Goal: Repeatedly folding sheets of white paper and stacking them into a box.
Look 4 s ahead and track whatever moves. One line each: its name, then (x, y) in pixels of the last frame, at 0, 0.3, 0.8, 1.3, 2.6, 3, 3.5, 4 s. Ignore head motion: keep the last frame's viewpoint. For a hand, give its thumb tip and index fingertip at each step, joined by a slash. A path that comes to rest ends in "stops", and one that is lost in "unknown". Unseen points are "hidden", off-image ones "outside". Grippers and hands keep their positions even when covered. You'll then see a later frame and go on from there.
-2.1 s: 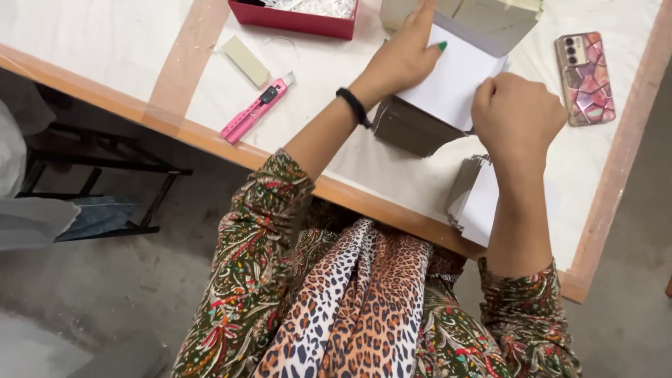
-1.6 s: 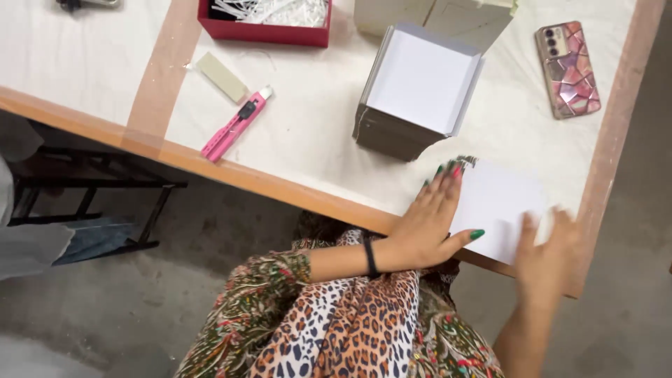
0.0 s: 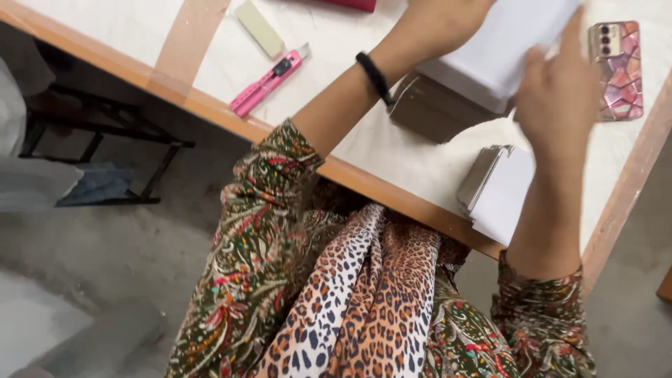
white paper sheet with flaps: (506, 40) (483, 54) (480, 56) (480, 56) (480, 56) hidden hidden hidden
white paper sheet with flaps: (506, 197) (506, 197) (506, 197) (506, 197) (491, 206) (526, 69) (492, 61) (484, 57)
left hand: outside (473, 45)/outside (475, 15)/outside (456, 17)/(459, 8) (498, 189)/(494, 159) (505, 72)/(508, 46) (460, 38)/outside unknown
right hand: (536, 52)/(576, 2) (505, 80)/(535, 51) (540, 41)/(560, 23) (546, 41)/(526, 19) (541, 189)/(551, 168) (520, 117)/(593, 80) (519, 83)/(543, 44) (549, 135)/(585, 107)

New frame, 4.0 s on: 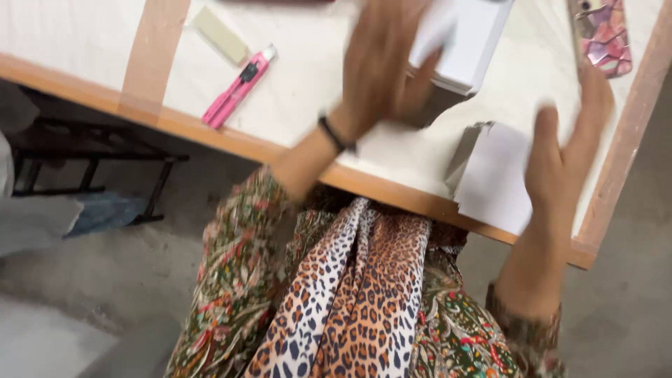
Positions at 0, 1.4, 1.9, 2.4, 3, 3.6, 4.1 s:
white paper sheet with flaps: (498, 178) (517, 147) outside (463, 31) (428, 39) stops
white paper sheet with flaps: hidden (488, 169) (488, 169) (488, 169) (519, 181) (530, 198) (500, 200)
right hand: (538, 107)/(577, 72) (560, 139)/(571, 136) outside (500, 18)/(516, 48) (541, 195)/(575, 180) (565, 208)/(588, 202) (547, 189)/(573, 174)

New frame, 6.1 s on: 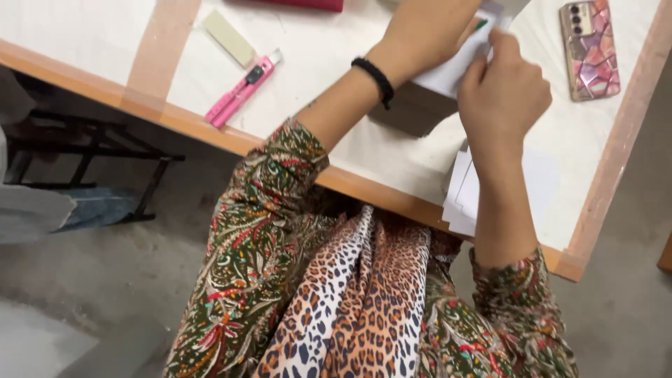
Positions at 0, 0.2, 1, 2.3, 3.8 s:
white paper sheet with flaps: (460, 53) (463, 52) (434, 58) hidden hidden
white paper sheet with flaps: (496, 191) (496, 191) (540, 217) (471, 39) (445, 67)
left hand: (481, 17)/(477, 5) (486, 16)/(482, 9) (498, 221)/(499, 161) unknown
right hand: (486, 59)/(492, 34) (499, 45)/(511, 34) (562, 253)/(579, 230) (490, 54)/(510, 10) (521, 209)/(563, 197)

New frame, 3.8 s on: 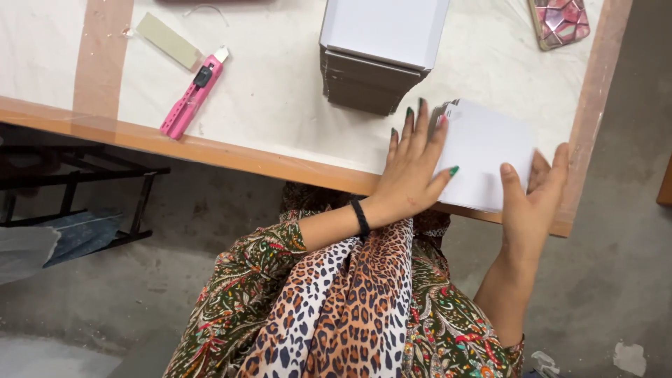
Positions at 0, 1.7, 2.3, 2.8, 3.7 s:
white paper sheet with flaps: (483, 155) (437, 134) (390, 7) (396, 12) (396, 12)
white paper sheet with flaps: hidden (460, 156) (460, 156) (460, 156) (520, 186)
left hand: (457, 174)/(445, 123) (426, 130)/(423, 101) outside unknown
right hand: (505, 166)/(548, 147) (434, 144)/(504, 108) (447, 45)/outside (478, 50)/(505, 7) (535, 179)/(544, 162)

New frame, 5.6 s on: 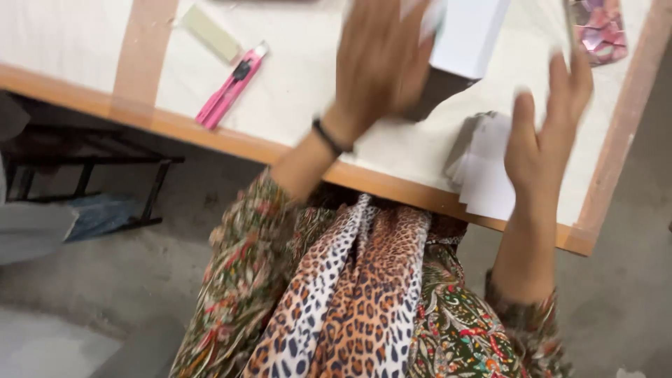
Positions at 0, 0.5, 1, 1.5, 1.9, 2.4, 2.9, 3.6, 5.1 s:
white paper sheet with flaps: (491, 170) (491, 170) (532, 232) (516, 211) (488, 154) (431, 38) stops
white paper sheet with flaps: hidden hidden (493, 165) (493, 165) (493, 165) (493, 165) (493, 165) (517, 172) (549, 191)
right hand: (524, 98)/(551, 64) (513, 183)/(540, 167) (596, 220)/(582, 218) (525, 192)/(541, 170) (498, 159)/(541, 141) (474, 39)/(490, 8) (508, 53)/(515, 48) (539, 204)/(556, 181) (563, 183)/(567, 175)

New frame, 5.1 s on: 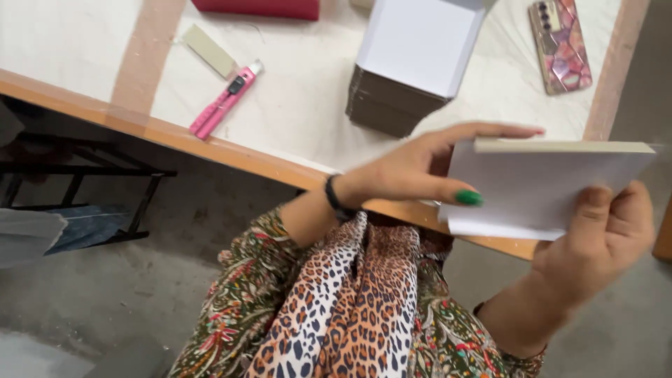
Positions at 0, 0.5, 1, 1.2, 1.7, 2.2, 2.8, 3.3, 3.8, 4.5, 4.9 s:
white paper sheet with flaps: (546, 187) (458, 30) (443, 40) (424, 42) (424, 42) (424, 42) (424, 42) hidden hidden hidden hidden
white paper sheet with flaps: hidden (475, 174) (475, 174) (475, 174) (517, 177) (531, 181) (495, 83) (432, 44) (452, 48) stops
white paper sheet with flaps: hidden hidden hidden hidden hidden hidden (454, 178) (454, 178) (454, 178) (553, 187) (523, 183)
left hand: (479, 189)/(510, 139) outside (428, 18)/outside (421, 50)/(397, 17) (493, 200)/(482, 132) (492, 179)/(487, 141) (452, 94)/(441, 36) (409, 17)/(405, 11) unknown
right hand: (557, 187)/(560, 181) (487, 39)/(506, 17) (471, 60)/(495, 20) (533, 117)/(567, 85) (529, 211)/(557, 192) (567, 220)/(577, 184) (472, 123)/(524, 83) (481, 49)/(486, 71) (534, 88)/(527, 110) (542, 219)/(552, 213) (511, 206)/(541, 194)

